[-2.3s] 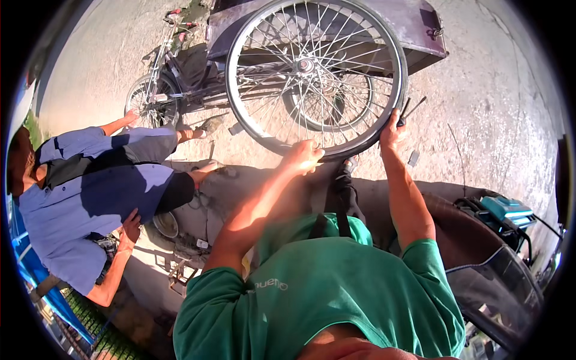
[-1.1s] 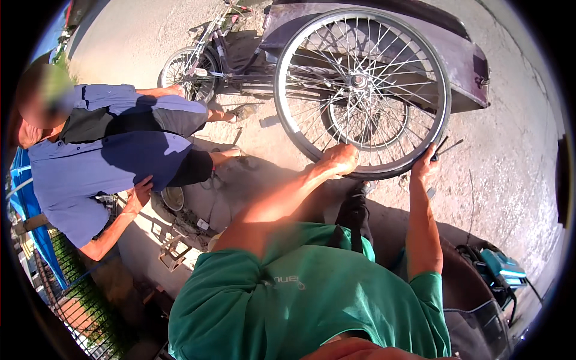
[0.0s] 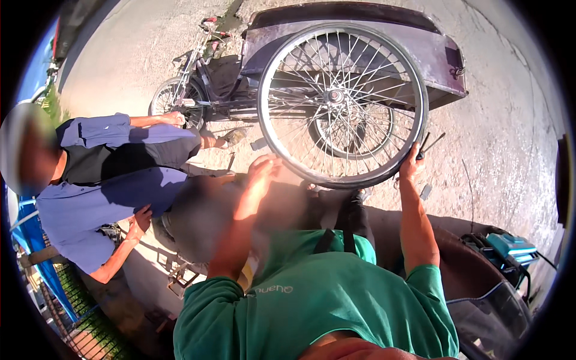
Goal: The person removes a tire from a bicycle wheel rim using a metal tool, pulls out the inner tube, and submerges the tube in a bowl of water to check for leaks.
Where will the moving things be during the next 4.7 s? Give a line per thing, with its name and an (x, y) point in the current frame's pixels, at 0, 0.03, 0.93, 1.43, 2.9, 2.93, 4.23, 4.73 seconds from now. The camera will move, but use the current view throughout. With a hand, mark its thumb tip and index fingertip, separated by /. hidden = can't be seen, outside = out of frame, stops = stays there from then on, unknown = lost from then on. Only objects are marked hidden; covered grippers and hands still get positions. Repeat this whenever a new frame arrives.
spoked bicycle wheel with tire: (342, 104) (340, 104) (349, 116) (348, 120) (365, 113) stops
blue-handled screwdriver: (429, 147) (428, 145) (436, 166) (430, 175) (386, 166) (386, 165) (418, 221) (335, 138)
metal tire lever: (423, 145) (422, 143) (430, 163) (424, 170) (417, 170) (417, 170) (459, 195) (412, 157)
left hand: (270, 163)/(274, 159) (267, 160)/(271, 158) (250, 58)/(250, 56) (245, 59)/(243, 55) (411, 142)/(406, 125) (412, 141)/(405, 124) (407, 143)/(402, 126) (422, 140)/(416, 122)
right hand: (413, 142)/(409, 148) (412, 142)/(408, 149) (424, 158)/(431, 174) (419, 167)/(416, 178) (383, 160)/(382, 164) (383, 159)/(381, 163) (415, 218)/(399, 220) (336, 139)/(333, 140)

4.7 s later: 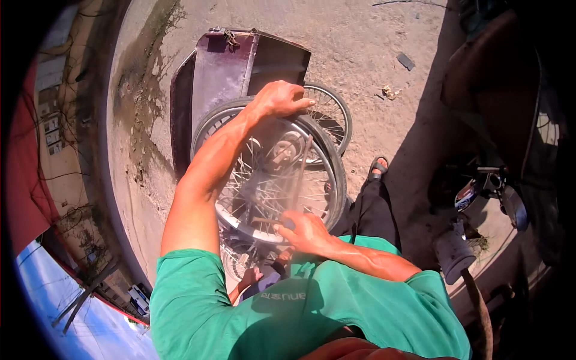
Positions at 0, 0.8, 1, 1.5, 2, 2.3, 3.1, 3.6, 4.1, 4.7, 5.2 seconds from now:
spoked bicycle wheel with tire: (268, 171) (266, 177) (269, 177) (273, 178) (276, 178) (275, 177) (275, 177) (272, 177) (269, 181) (268, 192) (264, 178)
blue-handled screwdriver: (279, 222) (319, 198) (328, 192) (347, 180) (336, 159) (335, 159) (339, 166) (326, 206) (307, 174) hidden hidden
metal tire lever: (299, 180) (304, 189) (307, 194) (318, 207) (330, 223) stops
left hand: (314, 104)/(295, 102) (336, 135)/(326, 125) (338, 135)/(326, 129) (330, 160)/(329, 135) (316, 147)/(311, 126) (321, 146)/(307, 126) (329, 150)/(314, 131) (341, 136)/(322, 130) (322, 158)/(330, 132) (287, 139)/(293, 119) (270, 117)/(271, 100)
right hand: (277, 228)/(284, 221) (274, 207)/(284, 203) (287, 219)/(290, 208) (335, 185)/(344, 182) (328, 163)/(336, 157) (328, 165)/(336, 159) (349, 173)/(354, 173) (317, 179)/(313, 185) (301, 179)/(304, 179) (285, 171)/(292, 171) (278, 155)/(276, 163)

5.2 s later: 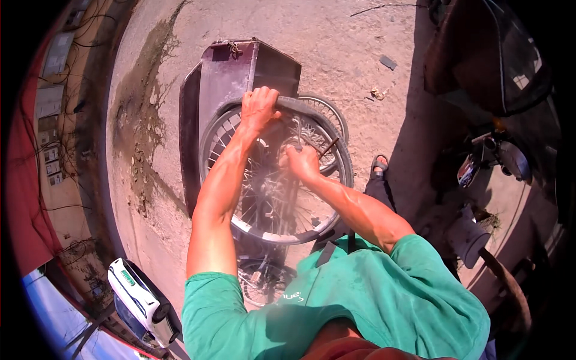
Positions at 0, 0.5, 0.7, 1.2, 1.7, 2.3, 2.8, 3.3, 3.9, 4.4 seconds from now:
spoked bicycle wheel with tire: (275, 171) (277, 173) (272, 172) (278, 168) (274, 173) (279, 170) (286, 165) (283, 166) (280, 169) (278, 180)
blue-handled screwdriver: hidden (284, 130) (286, 132) (331, 163) (347, 186) (362, 147) (351, 143) (346, 133) (316, 148) (303, 151)
left hand: (276, 114)/(276, 96) (258, 105)/(255, 87) (260, 104)/(260, 85) (303, 94)/(306, 77) (288, 116)/(289, 92) (318, 126)/(319, 109) (315, 118)/(302, 108) (317, 117)/(301, 109) (311, 113)/(302, 100) (277, 121)/(278, 100)
right hand: (287, 146)/(285, 155) (276, 141)/(278, 152) (278, 141)/(279, 151) (357, 194)/(356, 188) (342, 208)/(344, 210) (345, 160)/(354, 162) (352, 153)/(356, 148) (361, 143)/(358, 141) (305, 159)/(304, 158) (299, 163)/(312, 152)

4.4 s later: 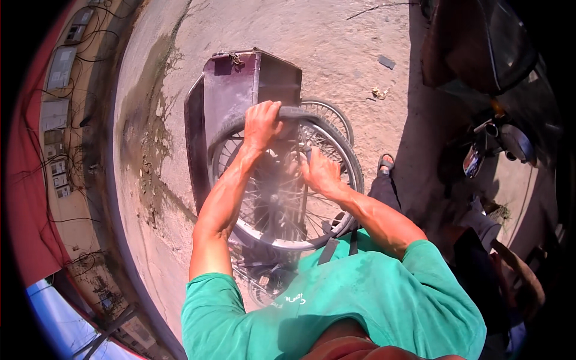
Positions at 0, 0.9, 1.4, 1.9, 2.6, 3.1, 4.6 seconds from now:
blue-handled screwdriver: (307, 151) (363, 219) (401, 218) (411, 207) (413, 201) (339, 202) (366, 210)
metal tire lever: (310, 138) (310, 138) (305, 142) (317, 165) (332, 193) (294, 225) (235, 234)
left hand: (280, 123)/(280, 103) (335, 137)/(349, 127) (318, 156)/(305, 145) (304, 181)/(303, 178) (310, 213)/(306, 208) (274, 233)/(270, 227) (233, 221)/(231, 219)
right hand: (304, 163)/(316, 151) (364, 235)/(361, 234) (393, 234)/(391, 234) (398, 232)/(397, 233) (404, 217)/(405, 216) (346, 212)/(346, 203) (359, 221)/(363, 216)

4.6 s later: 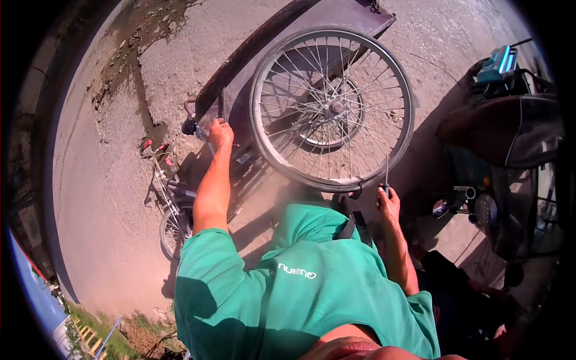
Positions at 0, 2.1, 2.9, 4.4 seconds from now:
spoked bicycle wheel with tire: (333, 110) (382, 115) (388, 116) (377, 114)
blue-handled screwdriver: (386, 180) (392, 169) hidden (405, 154)
left hand: (223, 124)/(221, 121) (398, 135)/(387, 123) (408, 138)/(398, 124) (396, 133)/(387, 118)
right hand: (377, 187)/(377, 186) (396, 177)/(387, 178) (332, 131)/(317, 142) (407, 162)/(401, 158)

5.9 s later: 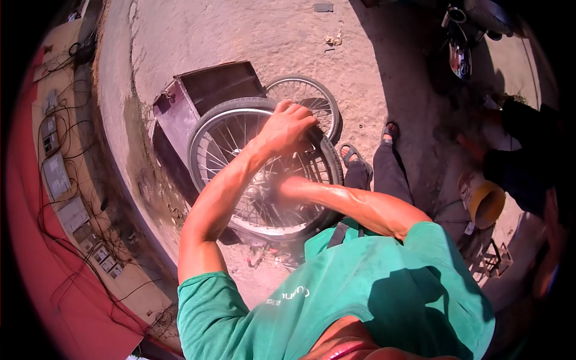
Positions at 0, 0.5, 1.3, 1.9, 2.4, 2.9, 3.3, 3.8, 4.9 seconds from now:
blue-handled screwdriver: hidden (326, 164) (337, 135) (322, 142) (290, 169) (290, 161) (332, 180) (330, 130) hidden
left hand: (305, 142)/(312, 122) (260, 91)/(248, 98) (324, 106)/(305, 114) (326, 99)/(307, 107) (314, 104)/(297, 99) (261, 101)/(252, 89) (260, 98)/(245, 91) (295, 111)/(277, 107) (305, 77)/(290, 86)
right hand: (267, 188)/(274, 199) (323, 177)/(334, 176) (346, 138)/(349, 143) (328, 151)/(330, 161) (276, 162)/(275, 168) (277, 175)/(283, 180) (325, 205)/(331, 210) (341, 139)/(345, 140) (275, 173)/(288, 168)

